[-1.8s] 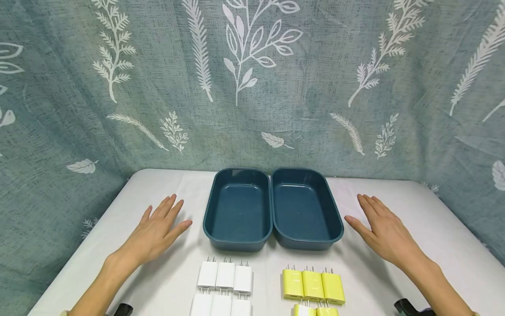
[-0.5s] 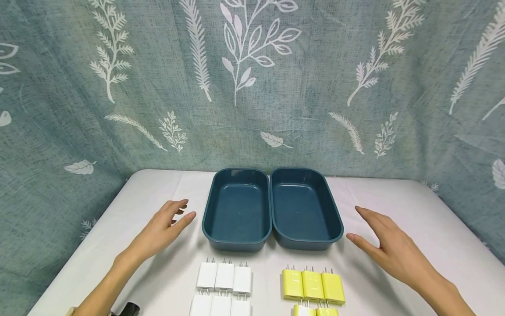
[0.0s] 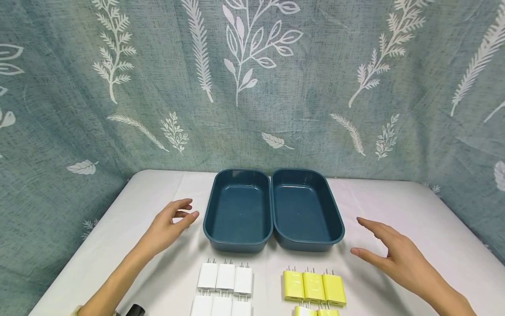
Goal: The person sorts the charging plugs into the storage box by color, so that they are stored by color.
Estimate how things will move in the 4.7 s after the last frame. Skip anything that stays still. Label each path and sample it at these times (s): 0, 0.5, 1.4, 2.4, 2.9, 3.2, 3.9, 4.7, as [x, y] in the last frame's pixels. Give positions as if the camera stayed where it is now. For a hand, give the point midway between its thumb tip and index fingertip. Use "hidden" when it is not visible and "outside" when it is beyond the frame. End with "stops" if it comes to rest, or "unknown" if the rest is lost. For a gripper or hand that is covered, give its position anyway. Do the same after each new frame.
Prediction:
yellow charging plug: [334, 290] [334, 290] [334, 290] [334, 290] [333, 288] [333, 288] [333, 287] [335, 279]
left hand: [204, 205] [205, 207] [208, 211] [213, 216] stops
right hand: [356, 231] [353, 244] [339, 269] [335, 283] [333, 282] [332, 282] [334, 282] [339, 273]

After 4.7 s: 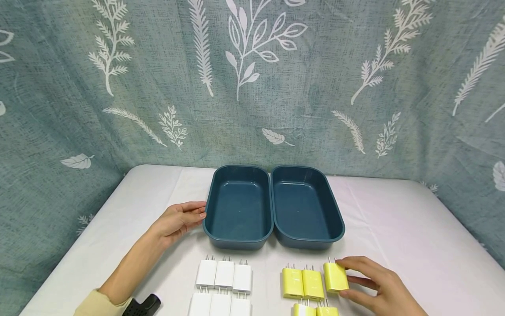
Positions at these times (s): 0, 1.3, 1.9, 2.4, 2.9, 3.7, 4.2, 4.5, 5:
yellow charging plug: [335, 277] [309, 256] [280, 251] [272, 245] [270, 237] [259, 226] [246, 222] [238, 219] [229, 224]
right hand: [339, 271] [318, 252] [289, 246] [281, 245] [277, 237] [267, 226] [253, 221] [246, 218] [234, 222]

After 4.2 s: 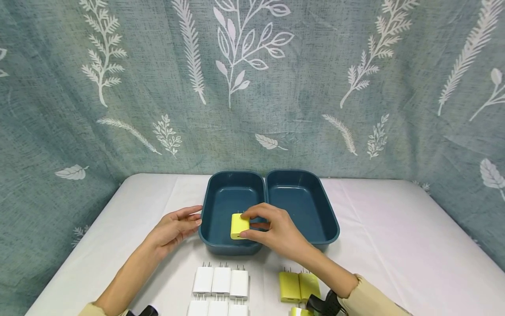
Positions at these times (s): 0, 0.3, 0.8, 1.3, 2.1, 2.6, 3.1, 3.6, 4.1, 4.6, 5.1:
yellow charging plug: [240, 226] [233, 224] [224, 229] [219, 233] stops
right hand: [247, 225] [240, 222] [229, 226] [224, 230] [222, 233] [226, 225] [234, 225] [257, 235] [286, 260] [305, 279] [313, 286]

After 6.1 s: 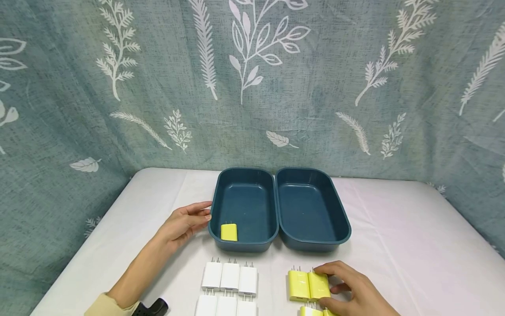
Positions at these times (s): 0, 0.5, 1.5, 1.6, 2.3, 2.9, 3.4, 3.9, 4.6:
yellow charging plug: [319, 286] [320, 285] [313, 268] [309, 262] [296, 233] [275, 223] [262, 217] [253, 222] [245, 230]
right hand: [317, 280] [319, 280] [317, 266] [313, 261] [301, 233] [280, 223] [267, 217] [257, 221] [249, 229]

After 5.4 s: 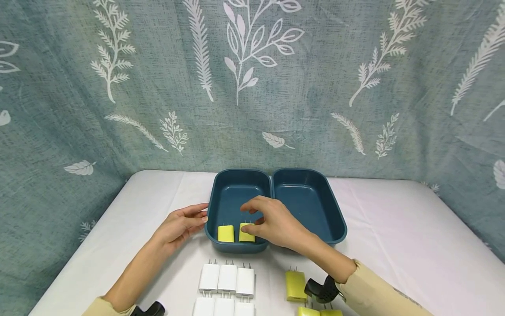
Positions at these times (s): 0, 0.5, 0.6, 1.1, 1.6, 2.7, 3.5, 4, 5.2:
yellow charging plug: [295, 286] [295, 286] [295, 286] [295, 286] [295, 286] [296, 282] [291, 266] [281, 239] [258, 207]
right hand: [247, 218] [260, 223] [262, 229] [280, 259] [295, 277] [297, 279] [294, 264] [285, 239] [263, 206]

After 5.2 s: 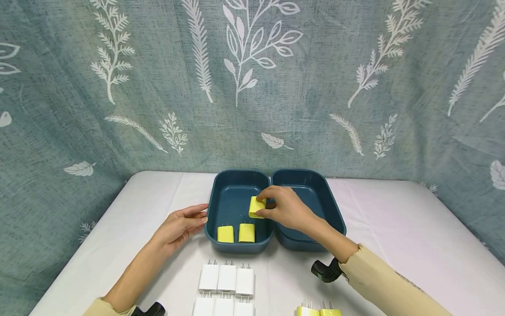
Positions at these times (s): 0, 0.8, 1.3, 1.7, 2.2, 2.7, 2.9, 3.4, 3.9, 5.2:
right hand: [262, 206] [252, 204] [251, 209] [253, 205] [263, 204] [281, 202] [286, 203] [307, 216] [336, 248] [338, 313]

